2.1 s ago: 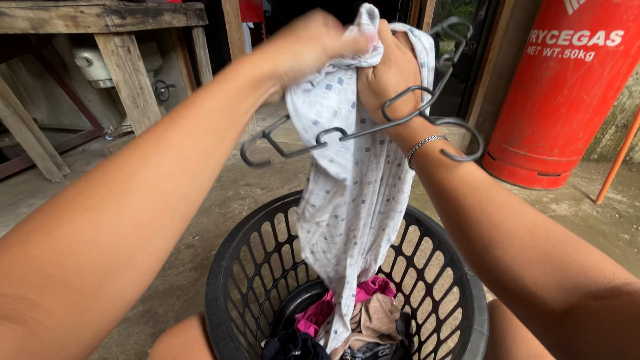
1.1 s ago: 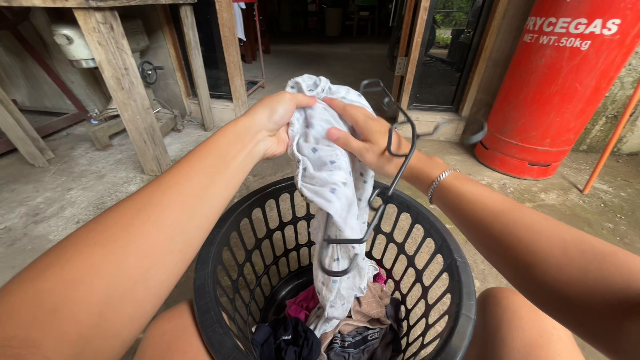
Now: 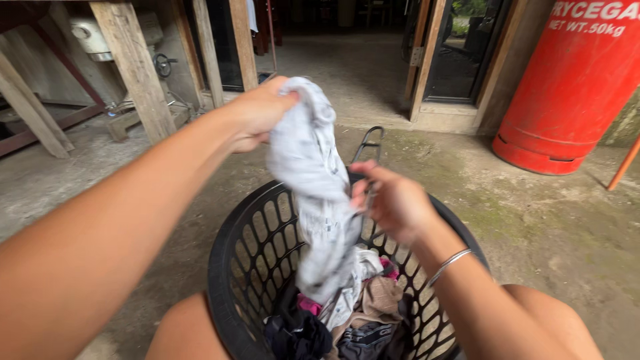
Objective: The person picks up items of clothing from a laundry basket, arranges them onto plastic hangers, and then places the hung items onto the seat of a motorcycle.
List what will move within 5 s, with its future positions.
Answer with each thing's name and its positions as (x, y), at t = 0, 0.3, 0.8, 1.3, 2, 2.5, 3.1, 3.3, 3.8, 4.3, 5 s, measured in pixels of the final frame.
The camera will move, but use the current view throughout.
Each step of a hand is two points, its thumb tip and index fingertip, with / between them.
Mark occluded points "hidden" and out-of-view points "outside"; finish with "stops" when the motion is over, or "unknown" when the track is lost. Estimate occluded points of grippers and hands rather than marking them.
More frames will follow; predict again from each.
white patterned pants: (320, 200) (320, 185) (306, 182) (284, 189) (274, 233) (274, 239) (309, 172) (334, 162) (356, 224) (319, 195) (339, 176)
gray plastic hanger: (362, 195) (409, 199) (339, 276) (364, 255) (391, 233) (379, 241) (463, 69) (467, 60) (378, 83) (354, 43) (335, 41)
left hand: (299, 96)/(309, 95) (300, 78)/(322, 96) (314, 93)/(332, 105) (272, 89)/(295, 98) (194, 155)/(221, 153) (206, 170)/(229, 169) (193, 181)/(216, 176) (256, 215)/(260, 213) (328, 82)/(311, 104) (308, 36)/(285, 78) (306, 75)/(308, 82)
right hand: (372, 168)/(357, 174) (432, 171)/(397, 160) (338, 261)/(330, 260) (329, 247)/(329, 265) (383, 222)/(388, 233) (370, 208)/(375, 218) (475, 46)/(470, 67) (469, 5)/(465, 20) (406, 37)/(411, 54) (399, 67)/(392, 80) (436, 5)/(433, 31)

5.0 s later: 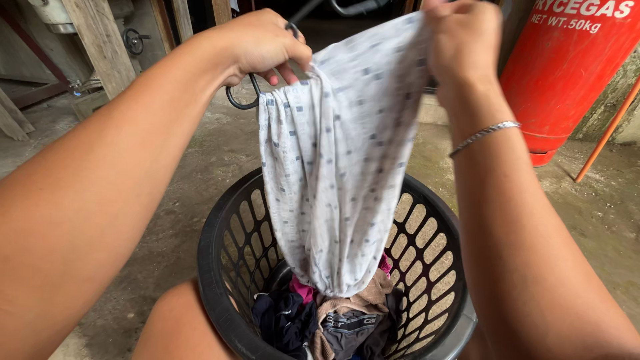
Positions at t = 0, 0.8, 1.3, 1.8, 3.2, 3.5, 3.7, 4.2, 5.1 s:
white patterned pants: (335, 160) (338, 187) (324, 181) (340, 181) (369, 158) (366, 165) (359, 161) (355, 158) (351, 188)
gray plastic hanger: (335, 30) (350, 49) (343, 30) (357, 34) (385, 20) (386, 15) (379, 19) (386, 23) (360, 62)
left hand: (306, 62)/(307, 69) (319, 80)/(296, 88) (309, 45)/(283, 68) (321, 39)/(288, 69) (323, 26)/(302, 67) (314, 13)/(301, 58) (304, 13)/(283, 59) (279, 104)/(296, 100) (279, 124)/(290, 124)
right hand: outside/(429, 23) (382, 42)/(399, 61) (425, 94)/(417, 105) (451, 48)/(474, 24) (392, 37)/(420, 59) outside (420, 8)/outside (438, 1)/(440, 7) (385, 47)/(395, 59)

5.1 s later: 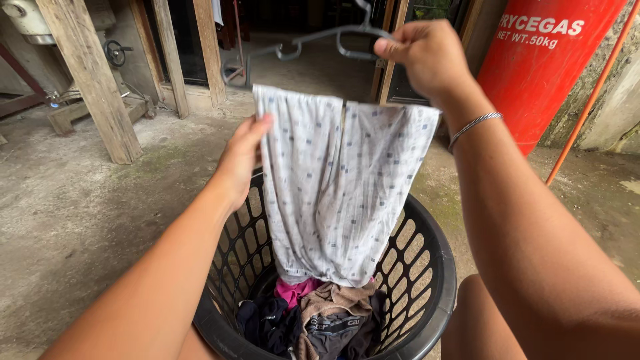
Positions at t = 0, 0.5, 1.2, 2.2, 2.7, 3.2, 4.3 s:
white patterned pants: (340, 185) (327, 187) (319, 185) (317, 159) (330, 126) (421, 48) hidden
gray plastic hanger: (350, 58) (340, 70) (328, 60) (330, 19) outside outside hidden
left hand: (267, 118)/(280, 120) (232, 86)/(241, 89) (275, 74)/(259, 92) (268, 27)/(246, 51) outside outside unknown
right hand: (376, 44)/(386, 56) (361, 59)/(372, 68) (408, 75)/(427, 64) (338, 40)/(343, 29) outside outside unknown

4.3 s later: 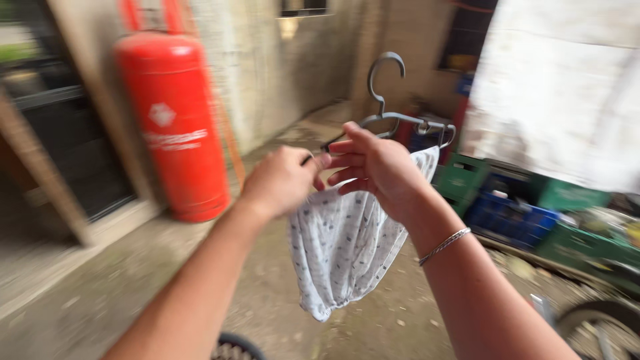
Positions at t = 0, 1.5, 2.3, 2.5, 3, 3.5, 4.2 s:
white patterned pants: (350, 235) outside outside outside outside outside outside
gray plastic hanger: (385, 130) outside outside outside outside outside outside
left hand: (327, 157)/(321, 177) outside outside outside outside outside unknown
right hand: (350, 127)/(330, 151) outside outside outside outside outside unknown

